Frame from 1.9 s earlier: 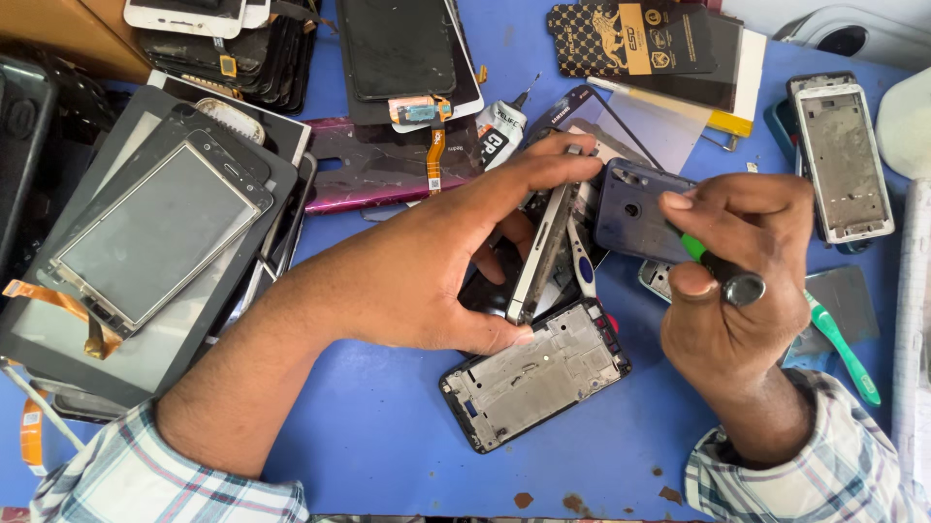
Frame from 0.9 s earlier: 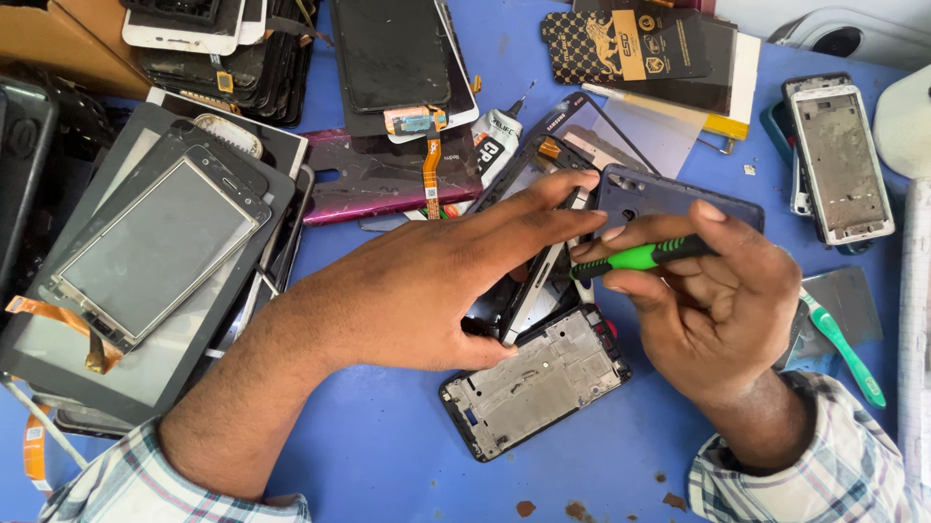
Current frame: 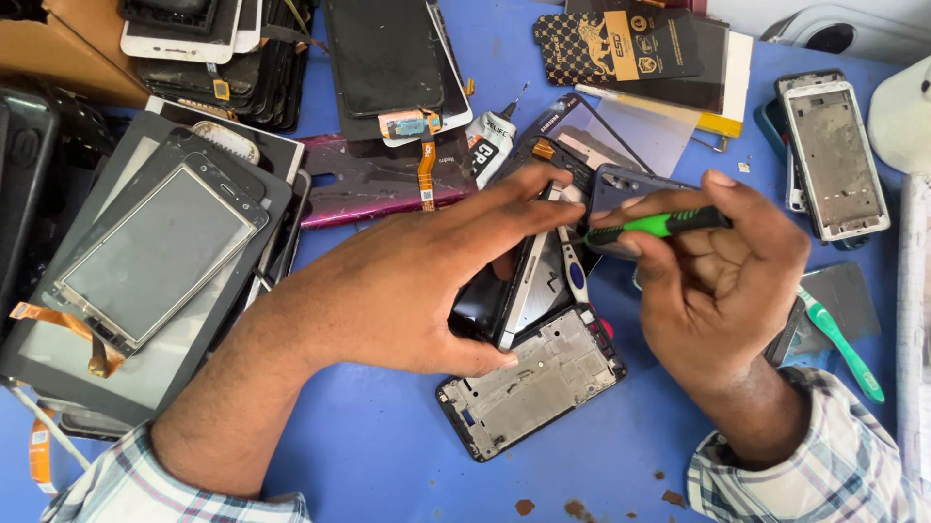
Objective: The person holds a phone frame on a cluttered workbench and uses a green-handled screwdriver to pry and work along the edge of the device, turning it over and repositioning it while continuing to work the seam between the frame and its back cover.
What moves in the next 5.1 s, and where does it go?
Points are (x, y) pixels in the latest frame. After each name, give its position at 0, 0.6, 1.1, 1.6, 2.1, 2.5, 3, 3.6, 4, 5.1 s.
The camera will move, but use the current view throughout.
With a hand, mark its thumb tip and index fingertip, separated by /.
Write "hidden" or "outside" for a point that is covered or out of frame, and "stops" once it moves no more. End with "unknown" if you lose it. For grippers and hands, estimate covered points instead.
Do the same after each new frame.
green and black screwdriver: (647, 227) (619, 259) (592, 287) (594, 288) (598, 291) (587, 292) (575, 302) (571, 311) stops
left hand: (500, 370)/(571, 203) (502, 365)/(577, 207) (502, 367)/(579, 212) (499, 374)/(583, 223) stops
right hand: (642, 228)/(721, 180) (615, 266)/(674, 193) (584, 295)/(648, 247) (598, 303)/(654, 249) (602, 299)/(651, 242) (576, 314)/(646, 257) (568, 314)/(604, 276) (551, 335)/(599, 303) (571, 324)/(573, 315) (568, 340)/(604, 321)

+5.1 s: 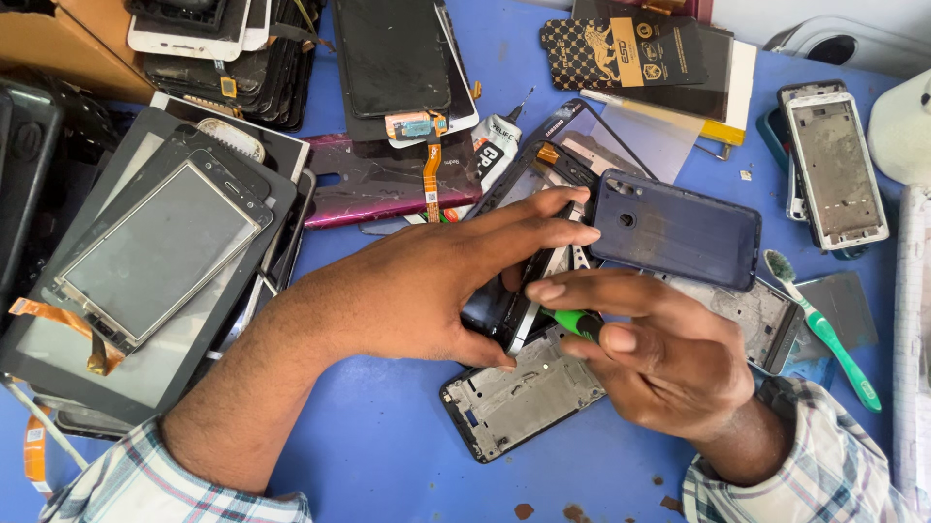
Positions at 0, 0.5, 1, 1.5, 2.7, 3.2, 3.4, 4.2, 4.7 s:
green and black screwdriver: (569, 318) (573, 311) (577, 317) (574, 317) (583, 300) (581, 305) stops
right hand: (570, 344)/(609, 326) (571, 352)/(607, 306) (563, 340)/(611, 322) (563, 336)/(617, 318) (572, 334)/(629, 285) (566, 323)/(638, 292) (585, 310)/(632, 287) (578, 305)/(626, 278) (573, 321)/(623, 288)

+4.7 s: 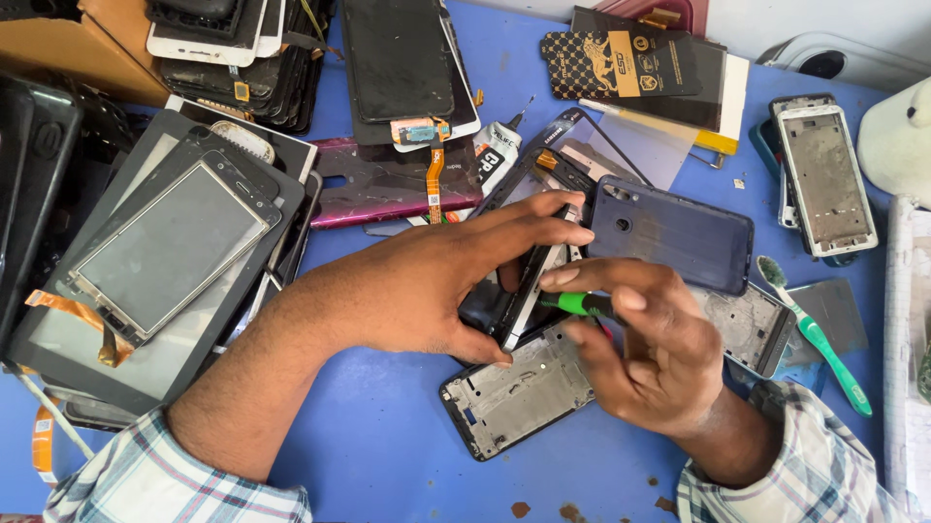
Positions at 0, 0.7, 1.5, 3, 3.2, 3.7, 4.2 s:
silver-edged phone frame: (534, 278) (536, 277) (537, 278) (521, 269) (510, 268) stops
green and black screwdriver: (573, 302) (579, 306) (579, 311) (631, 310) stops
left hand: (495, 378)/(586, 233) (500, 377)/(587, 233) (501, 376)/(589, 234) (498, 358)/(577, 213) (495, 345)/(564, 196) (489, 310)/(525, 204) (490, 314)/(519, 216)
right hand: (570, 323)/(619, 289) (572, 311)/(621, 297) (561, 333)/(615, 292) (637, 315)/(721, 248) (636, 318)/(713, 254) (637, 319)/(709, 259) (638, 315)/(706, 262)

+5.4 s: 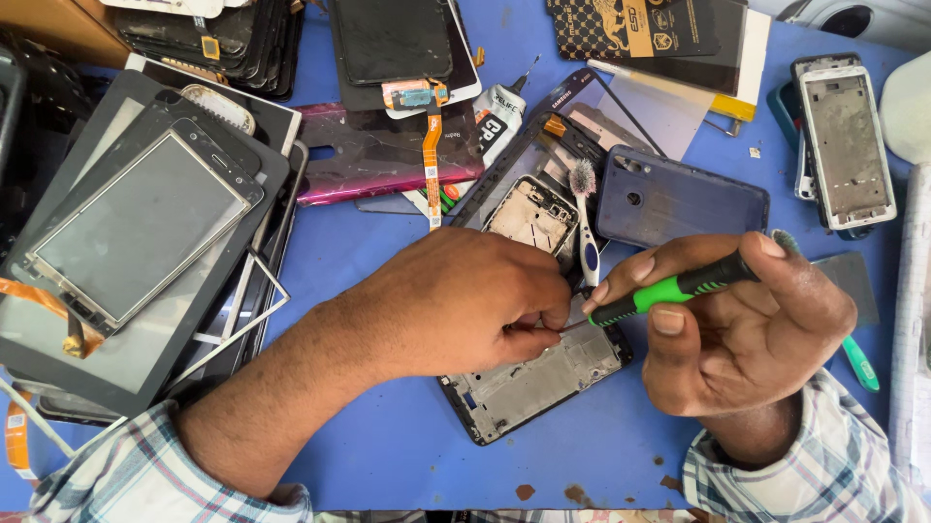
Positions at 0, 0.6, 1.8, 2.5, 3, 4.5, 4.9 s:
silver-edged phone frame: (524, 230) (524, 230) (512, 254) (518, 250) (532, 236) (548, 260) (544, 265)
green and black screwdriver: (659, 293) (710, 266) (715, 243) (652, 233) (641, 235) (613, 265) (613, 263)
left hand: (549, 348)/(535, 328) (538, 346)/(529, 339) (500, 226)/(467, 208) (497, 223)/(462, 222) (538, 252)/(523, 216) (526, 344)/(492, 281) (520, 375)/(481, 287)
right hand: (667, 290)/(769, 223) (724, 272)/(841, 217) (733, 241)/(847, 193) (651, 235)/(748, 183) (642, 239)/(734, 189) (599, 279)/(684, 247) (598, 278)/(686, 244)

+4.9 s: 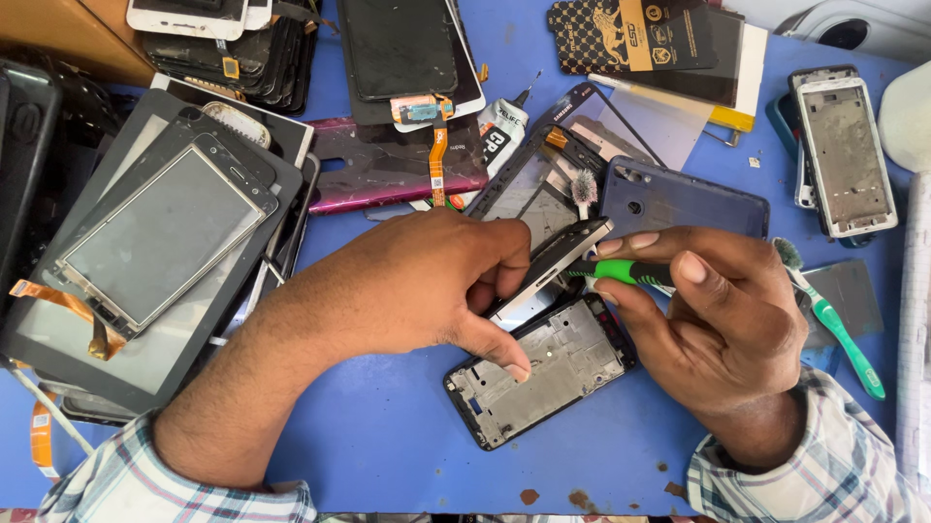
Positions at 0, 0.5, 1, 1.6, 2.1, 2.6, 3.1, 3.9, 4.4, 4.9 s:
silver-edged phone frame: (547, 272) (546, 272) (546, 271) (550, 272) (552, 272) (555, 270) (555, 266) (561, 263) (578, 262) (583, 262)
green and black screwdriver: (614, 270) (611, 271) (600, 272) (591, 286) (597, 287) (593, 287) (594, 287) (589, 274) (619, 297) (637, 294)
left hand: (524, 380)/(485, 294) (516, 374)/(484, 295) (501, 353)/(490, 293) (511, 349)/(494, 297) (506, 339)/(494, 297) (503, 339)/(502, 299) (509, 337)/(515, 287) (516, 331)/(523, 285) (517, 340)/(522, 292) (528, 342)/(536, 288)
right hand: (600, 285)/(684, 251) (598, 284)/(681, 251) (596, 286)/(651, 245) (586, 299)/(623, 262) (588, 301)/(631, 272) (575, 315)/(620, 272) (605, 273)/(612, 263) (587, 313)/(629, 256) (619, 299)/(669, 298) (640, 282)/(705, 280)

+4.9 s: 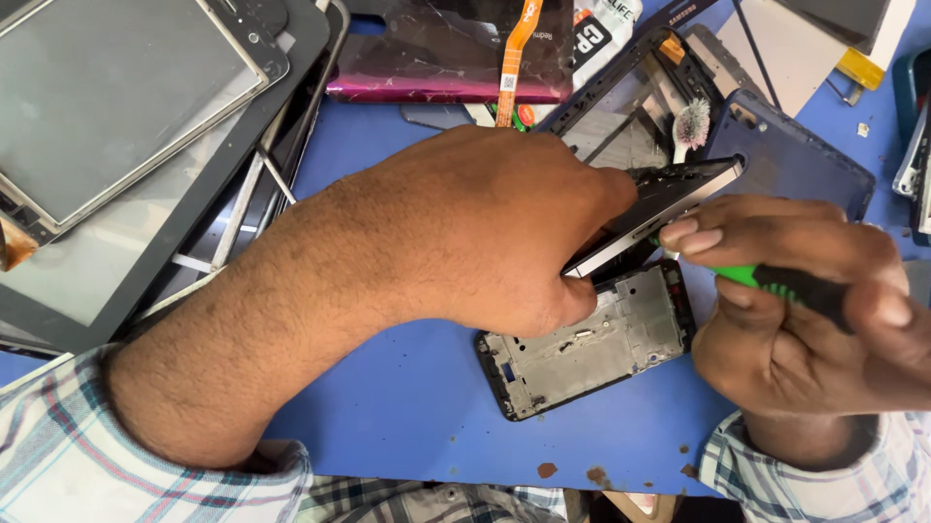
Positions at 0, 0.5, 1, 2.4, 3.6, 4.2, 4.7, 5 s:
silver-edged phone frame: (649, 218) (662, 216) (663, 216) (645, 219) (657, 220) (662, 213) (666, 211) (671, 206)
green and black screwdriver: (736, 272) (747, 250) (737, 257) (731, 247) (741, 268) (724, 260) (724, 259) (716, 274)
left hand: (565, 303)/(579, 240) (567, 296)/(588, 235) (564, 296)/(589, 233) (569, 295)/(574, 235) (574, 304)/(593, 200) (575, 300)/(598, 208) (578, 299)/(599, 209) (585, 301)/(610, 206)
right hand: (721, 254)/(884, 277) (724, 234)/outside (730, 247)/(856, 270) (677, 235)/(767, 222) (697, 264)/(901, 297) (718, 252)/(872, 260) (685, 246)/(798, 240) (726, 250)/(730, 247)

